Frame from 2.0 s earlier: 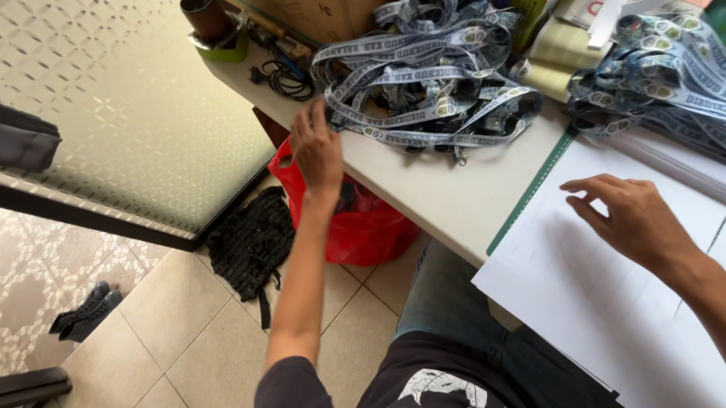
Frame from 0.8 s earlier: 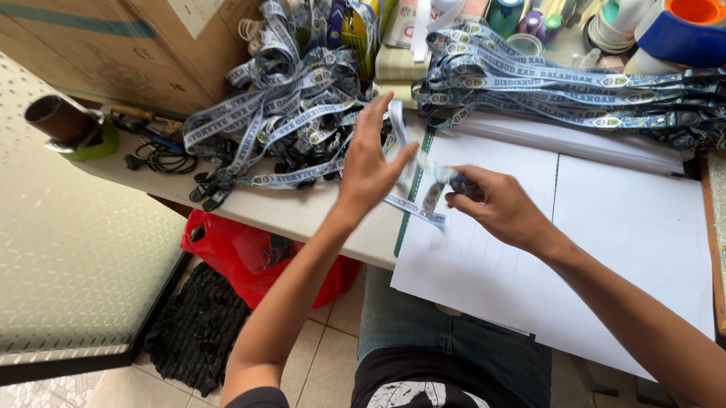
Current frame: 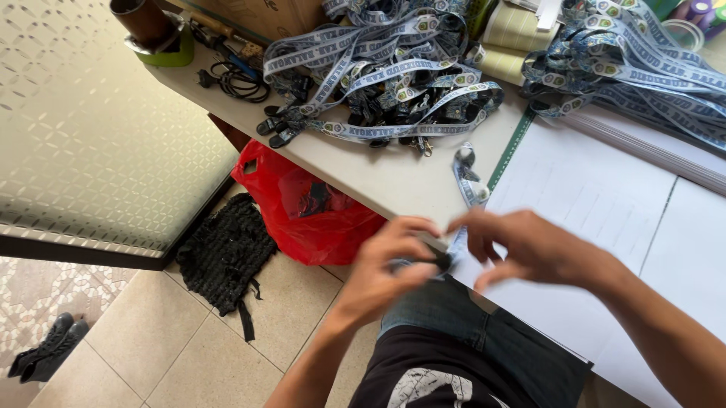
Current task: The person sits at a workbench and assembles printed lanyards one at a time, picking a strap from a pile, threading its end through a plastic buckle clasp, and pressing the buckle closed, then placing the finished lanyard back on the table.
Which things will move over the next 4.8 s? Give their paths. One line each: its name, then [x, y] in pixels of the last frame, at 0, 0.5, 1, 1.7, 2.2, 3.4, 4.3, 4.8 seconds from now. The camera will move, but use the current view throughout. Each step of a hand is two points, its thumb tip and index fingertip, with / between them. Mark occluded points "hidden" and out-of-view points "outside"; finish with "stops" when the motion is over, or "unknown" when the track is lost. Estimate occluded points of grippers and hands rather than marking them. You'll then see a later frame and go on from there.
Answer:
blue printed lanyard strap: [463, 221] [354, 266] [459, 230] [544, 259] [537, 258] [532, 256] [587, 312] [690, 187]
buckle clasp with metal hook: hidden [419, 144] [568, 204] [597, 257] [587, 259] [576, 260] outside outside
left hand: [428, 272]/[424, 273] [350, 247]/[363, 253] [457, 237]/[465, 237] [550, 261]/[555, 256] [543, 260]/[546, 254] [539, 258]/[540, 252] [483, 306]/[470, 301] [526, 145]/[520, 154]
right hand: [471, 287]/[448, 235] [427, 162]/[418, 144] [585, 176]/[578, 187] [615, 241]/[595, 239] [603, 242]/[585, 240] [581, 247]/[565, 237] outside outside

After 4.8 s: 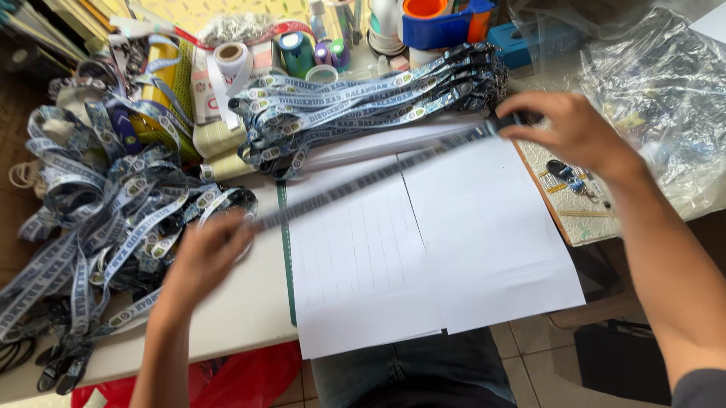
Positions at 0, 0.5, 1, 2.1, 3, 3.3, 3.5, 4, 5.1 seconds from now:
blue printed lanyard strap: [374, 178] [358, 71] [358, 79] hidden hidden hidden hidden hidden hidden
blue printed lanyard strap: [158, 294] [158, 294] [158, 294] [158, 294] [141, 293] [93, 300] [5, 360] outside [273, 314]
buckle clasp with metal hook: [520, 118] [473, 32] hidden hidden hidden hidden hidden hidden hidden
left hand: [256, 230]/[263, 236] [261, 79]/[247, 85] [259, 104]/[244, 81] [188, 297]/[195, 309] [19, 320]/outside outside outside outside [280, 309]/[284, 286]
right hand: [505, 137]/[503, 117] [467, 45]/[468, 22] [480, 52]/[484, 23] [277, 242]/[272, 239] [258, 256]/[248, 250] [235, 252]/[232, 249] [235, 251]/[236, 248] [203, 300]/[187, 298] [318, 277]/[304, 269]

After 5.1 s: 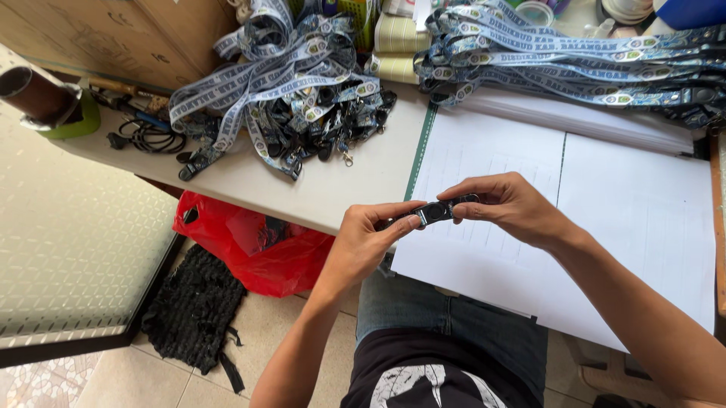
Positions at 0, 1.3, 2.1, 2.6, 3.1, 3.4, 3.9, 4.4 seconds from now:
blue printed lanyard strap: [406, 222] [479, 226] [595, 39] hidden hidden hidden hidden hidden
blue printed lanyard strap: [267, 100] [267, 100] [267, 100] [267, 100] [267, 100] [267, 100] [267, 100] [273, 136]
buckle clasp with metal hook: [456, 206] [622, 204] hidden hidden hidden hidden hidden hidden
buckle clasp with metal hook: hidden hidden hidden hidden hidden hidden [392, 159] [490, 195]
left hand: [420, 221]/[426, 204] [386, 248]/[383, 257] [468, 36]/[467, 5] [401, 195]/[395, 191] [332, 191]/[328, 188] [326, 192]/[325, 189] [297, 169]/[287, 159] [275, 174]/[264, 166]
right hand: [459, 212]/[443, 199] [604, 210]/[593, 205] outside [572, 115]/[569, 119] [350, 167]/[342, 149] [346, 168]/[341, 152] [404, 159]/[400, 151] [521, 185]/[518, 173]

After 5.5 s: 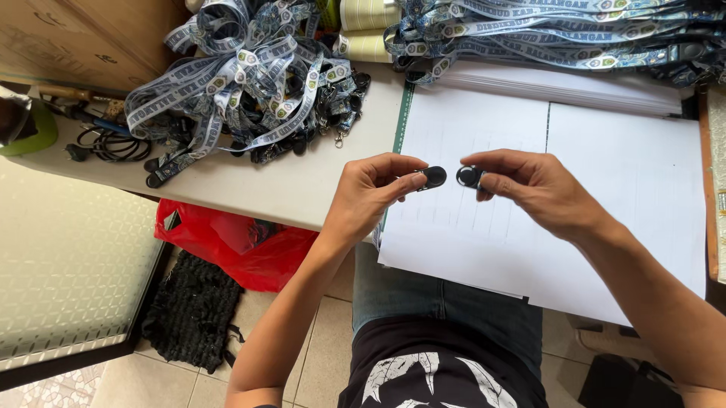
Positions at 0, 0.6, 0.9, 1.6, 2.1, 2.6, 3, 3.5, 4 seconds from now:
blue printed lanyard strap: [417, 181] [435, 198] [439, 195] [435, 226] [460, 231] [563, 29] [571, 7] hidden hidden
buckle clasp with metal hook: [474, 178] [467, 198] [480, 196] [476, 232] [511, 232] outside outside hidden hidden
left hand: [422, 181]/[425, 169] [440, 197]/[445, 188] [438, 194]/[442, 182] [447, 235]/[449, 221] [453, 248]/[458, 217] [432, 16]/[411, 19] [436, 21]/outside [332, 144]/[329, 149] [350, 143]/[330, 160]
right hand: [484, 183]/[465, 168] [476, 197]/[457, 187] [499, 162]/[459, 174] [473, 237]/[469, 233] [514, 238]/[506, 237] outside outside [496, 129]/[491, 121] [352, 99]/[366, 90]

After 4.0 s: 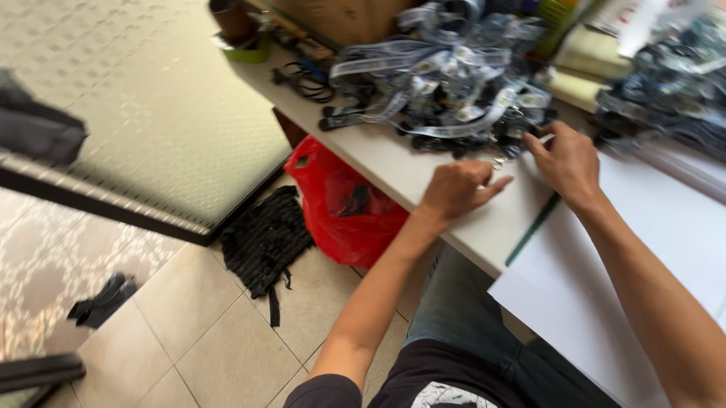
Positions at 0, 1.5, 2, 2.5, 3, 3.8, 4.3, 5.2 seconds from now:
blue printed lanyard strap: hidden [427, 133] [537, 144] [532, 141] [543, 142] [548, 144] [717, 208] outside
buckle clasp with metal hook: hidden hidden [686, 228] [671, 228] [670, 240] [670, 243] outside outside
left hand: [509, 180]/[477, 186] [423, 180]/[425, 174] [637, 186]/[638, 189] [633, 200]/[632, 202] [635, 213]/[632, 211] [628, 195]/[637, 205] [558, 149]/[576, 164] [678, 26]/[683, 48]
right hand: [524, 139]/[541, 136] [673, 241]/[640, 243] [672, 237]/[689, 214] [659, 242]/[672, 222] [646, 246]/[657, 226] [652, 246]/[649, 234] outside outside

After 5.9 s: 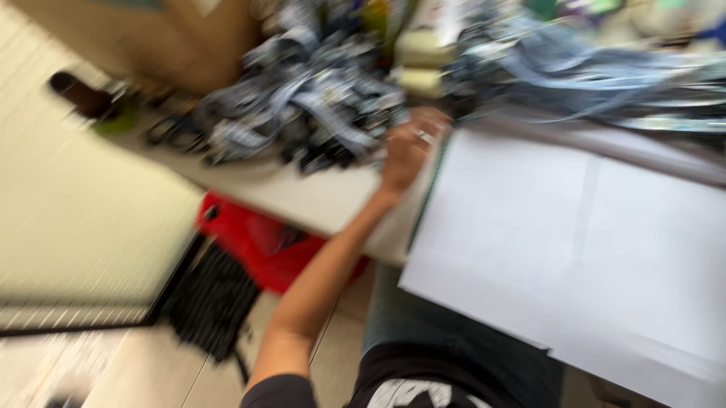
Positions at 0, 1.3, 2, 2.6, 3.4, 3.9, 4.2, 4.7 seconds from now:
blue printed lanyard strap: hidden [475, 172] [540, 192] [377, 144] [355, 203] [347, 215] [356, 213] [365, 215]
buckle clasp with metal hook: hidden hidden hidden hidden [444, 158] [433, 199] [436, 207] [452, 227]
left hand: [436, 126]/[441, 122] [619, 223]/[632, 201] [418, 188]/[412, 176] [386, 213]/[412, 229] [378, 195]/[383, 183] [390, 200]/[393, 189] [397, 204]/[399, 191] [406, 211]/[407, 197]

